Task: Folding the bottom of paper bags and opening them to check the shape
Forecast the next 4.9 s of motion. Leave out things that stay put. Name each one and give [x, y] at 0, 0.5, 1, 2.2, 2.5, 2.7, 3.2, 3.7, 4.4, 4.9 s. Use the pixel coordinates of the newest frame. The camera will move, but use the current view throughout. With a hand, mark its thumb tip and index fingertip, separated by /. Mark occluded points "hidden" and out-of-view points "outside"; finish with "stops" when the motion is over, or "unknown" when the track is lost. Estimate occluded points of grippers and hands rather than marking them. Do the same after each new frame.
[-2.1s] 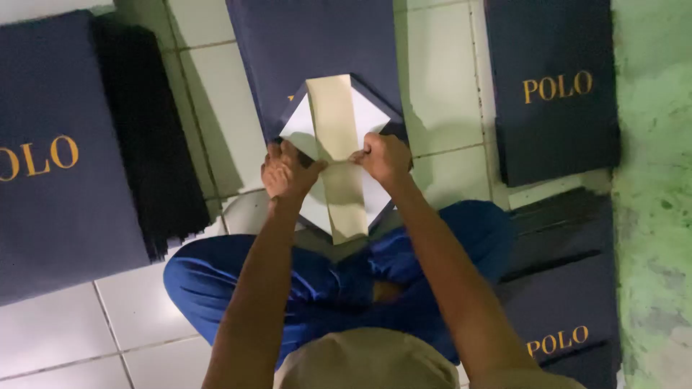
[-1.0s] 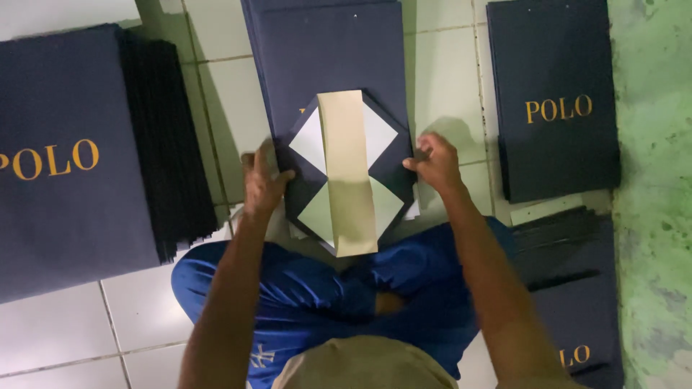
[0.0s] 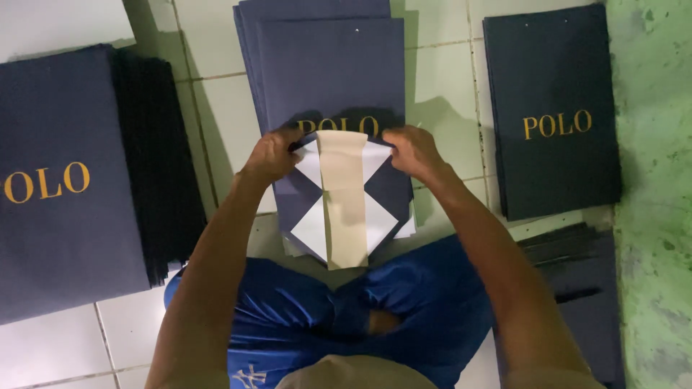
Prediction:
navy POLO paper bag: [338, 137] [339, 146] [339, 155] [341, 158] [340, 160] [341, 160] [339, 139] [335, 129] stops
left hand: [313, 146]/[296, 129] [293, 158]/[286, 142] [301, 190]/[316, 176] [330, 208]/[319, 178] [330, 210]/[301, 176] [329, 217]/[309, 177] [312, 197]/[319, 176] [317, 191]/[317, 168] [311, 195]/[314, 179] [305, 205]/[304, 206]
right hand: [395, 150]/[380, 139] [395, 158]/[385, 152] [391, 182]/[374, 171] [350, 221]/[353, 181] [364, 222]/[381, 180] [356, 244]/[362, 199] [357, 214]/[359, 174] [388, 246]/[372, 204] [378, 227]/[375, 216] [391, 211]/[383, 209]

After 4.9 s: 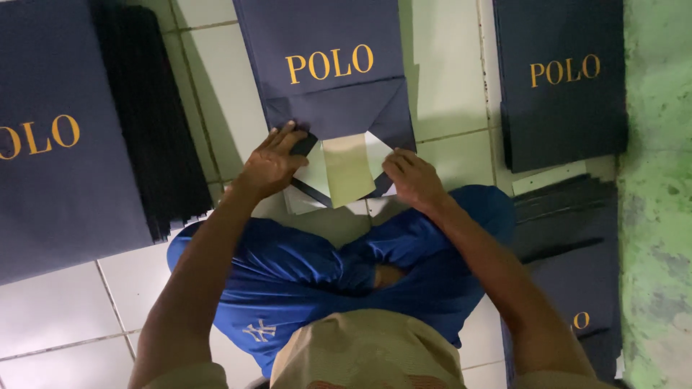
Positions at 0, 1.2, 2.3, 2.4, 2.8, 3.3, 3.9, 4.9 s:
left hand: [304, 163]/[303, 165] [302, 195]/[297, 158] [306, 175]/[301, 164] [306, 171]/[301, 159] [300, 169]/[322, 134] [313, 162]/[330, 135] [333, 171]/[337, 126] [309, 164]/[313, 122]
right hand: [392, 168]/[384, 166] [389, 171]/[382, 167] [384, 157]/[395, 154] [386, 153]/[394, 147] [388, 141]/[394, 137] [366, 144]/[358, 126] [386, 196]/[383, 151] [378, 199]/[380, 151]

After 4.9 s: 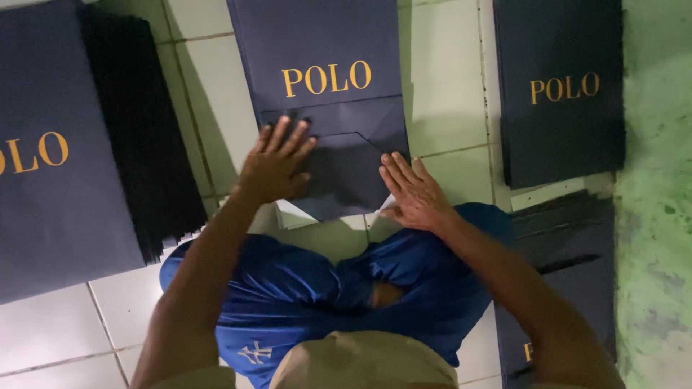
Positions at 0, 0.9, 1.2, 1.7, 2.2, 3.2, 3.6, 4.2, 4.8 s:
navy POLO paper bag: [328, 97] [325, 91] [326, 87] [322, 83] [322, 86] [312, 163] [286, 162] outside [38, 156]
left hand: [308, 181]/[313, 140] [300, 173]/[308, 149] [323, 185]/[319, 164] [384, 184]/[373, 156] [383, 171]/[371, 150] [279, 252]/[261, 232] [234, 251]/[206, 218] outside [12, 264]/outside
right hand: [379, 217]/[381, 168] [368, 186]/[383, 144] [380, 172]/[408, 145] [401, 161]/[406, 157] [396, 159]/[393, 158] [370, 228]/[375, 208] [344, 208]/[359, 182] [88, 190]/[128, 141] [116, 233]/[128, 173]

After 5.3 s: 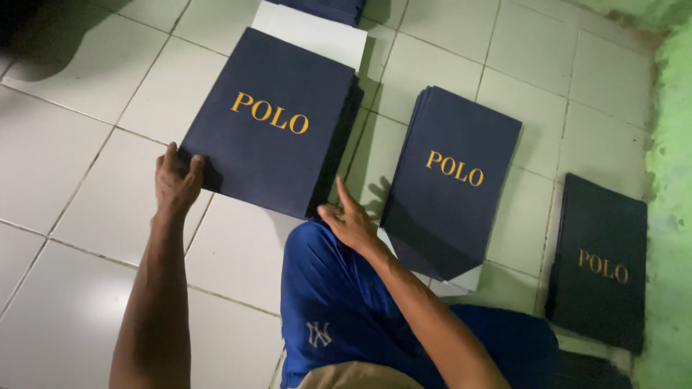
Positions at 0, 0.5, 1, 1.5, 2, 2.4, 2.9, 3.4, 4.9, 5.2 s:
navy POLO paper bag: [269, 119] [298, 132] stops
navy POLO paper bag: [452, 179] [452, 179] [452, 179] [452, 179] [463, 191] [462, 191] [480, 200] [547, 209] [581, 198] [572, 214]
left hand: [197, 158]/[173, 144] [250, 184]/[231, 158] [386, 233]/[385, 216] [389, 242]/[385, 224] [375, 236]/[371, 231] [380, 241]/[375, 229] [399, 280]/[411, 249] [457, 168]/[452, 173] [601, 197]/[685, 175] [552, 131]/[578, 138]
right hand: [319, 206]/[339, 174] [410, 291]/[415, 279] [473, 278]/[481, 269] [466, 275]/[471, 277] [467, 276]/[475, 277] [468, 273]/[474, 272] [497, 269]/[504, 262] [684, 236]/[613, 231] outside outside

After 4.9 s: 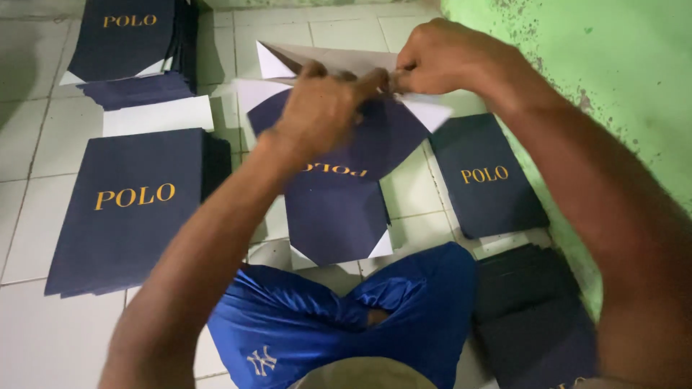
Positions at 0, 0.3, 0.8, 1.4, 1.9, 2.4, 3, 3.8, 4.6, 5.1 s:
navy POLO paper bag: [341, 130] [337, 142] [330, 153] [358, 162] [370, 166] [365, 180] [362, 174] [371, 176] [402, 171] [400, 165]
left hand: [355, 122]/[383, 81] [280, 96]/[297, 92] [379, 212]/[342, 164] [304, 187]/[308, 184] [323, 224]/[339, 215] [332, 254]/[340, 245] [321, 227]/[337, 218] [325, 217]/[331, 163] [318, 192]/[269, 145] [334, 197]/[326, 172]
right hand: [399, 82]/[418, 88] [402, 126]/[413, 98] [362, 135]/[373, 129] [404, 198]/[414, 184] [428, 193]/[431, 188] [430, 202]/[413, 195] [415, 196]/[415, 191] [397, 204]/[393, 173] [369, 256]/[370, 197] [361, 264]/[362, 200]

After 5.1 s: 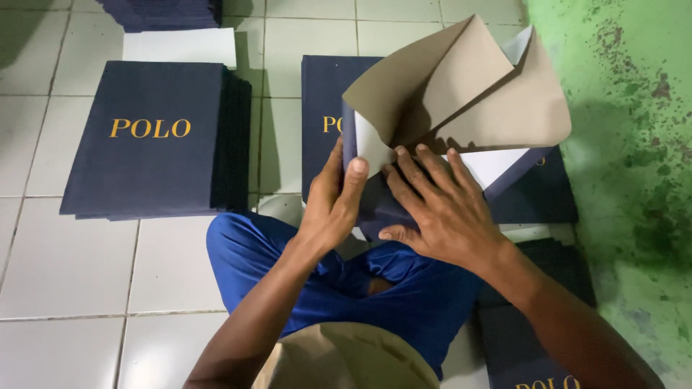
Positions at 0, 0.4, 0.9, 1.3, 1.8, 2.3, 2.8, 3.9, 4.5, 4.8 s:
navy POLO paper bag: [438, 135] [437, 136] [439, 141] [441, 140] [447, 143] [442, 154] [436, 160] [434, 174] [431, 179] [416, 158]
left hand: [360, 161]/[354, 131] [357, 151]/[357, 174] [356, 125]/[336, 159] [350, 112]/[322, 147] [361, 152]/[346, 171] [349, 178]/[344, 190] [344, 150]/[337, 170] [344, 145]/[347, 138] [334, 161]/[320, 170] [313, 146]/[314, 155]
right hand: [377, 237]/[389, 168] [375, 234]/[385, 169] [377, 237]/[388, 173] [378, 237]/[388, 174] [377, 225]/[393, 163] [370, 168]/[378, 88] [365, 114]/[363, 115] [347, 124]/[361, 118] [372, 78]/[382, 92] [398, 54]/[406, 58]

